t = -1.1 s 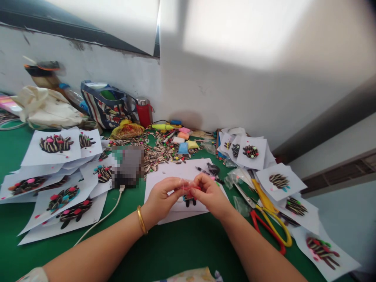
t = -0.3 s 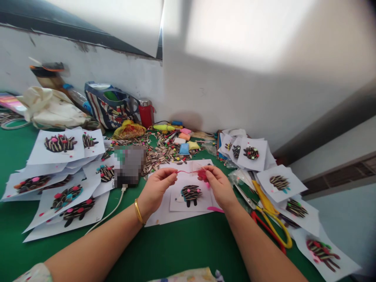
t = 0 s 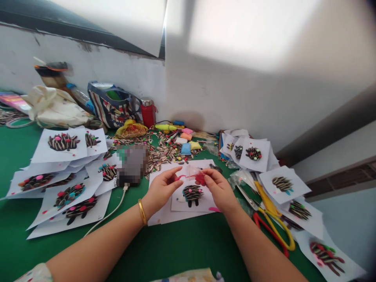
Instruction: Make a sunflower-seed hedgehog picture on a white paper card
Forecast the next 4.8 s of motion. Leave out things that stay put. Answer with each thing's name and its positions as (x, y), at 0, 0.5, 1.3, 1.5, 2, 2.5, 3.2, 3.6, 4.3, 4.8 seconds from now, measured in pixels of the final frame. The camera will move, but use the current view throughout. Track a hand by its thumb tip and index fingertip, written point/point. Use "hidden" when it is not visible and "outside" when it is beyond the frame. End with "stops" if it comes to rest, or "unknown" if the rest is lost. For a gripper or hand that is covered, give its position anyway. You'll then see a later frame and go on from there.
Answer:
red clay in clear plastic wrap: (200, 179) (198, 170) (195, 174) stops
small pinch of red clay: (179, 177) (179, 173) (182, 187) (186, 185) (188, 188) (189, 191) (189, 190) (185, 183) (184, 181) (182, 180)
left hand: (183, 182)/(183, 170) (182, 176)/(182, 173) (185, 182)/(183, 186) (188, 185)/(188, 185) (193, 191)/(190, 197) (191, 192)/(188, 195) (190, 189)/(187, 191) (187, 184)/(185, 184) (185, 182)/(186, 179) (184, 178)/(186, 181)
right hand: (205, 176)/(201, 173) (206, 176)/(200, 170) (196, 191)/(188, 183) (194, 192)/(188, 181) (193, 193)/(188, 191) (193, 193)/(190, 194) (192, 192)/(192, 194) (198, 184)/(198, 184) (203, 179)/(199, 179) (202, 179)/(199, 179)

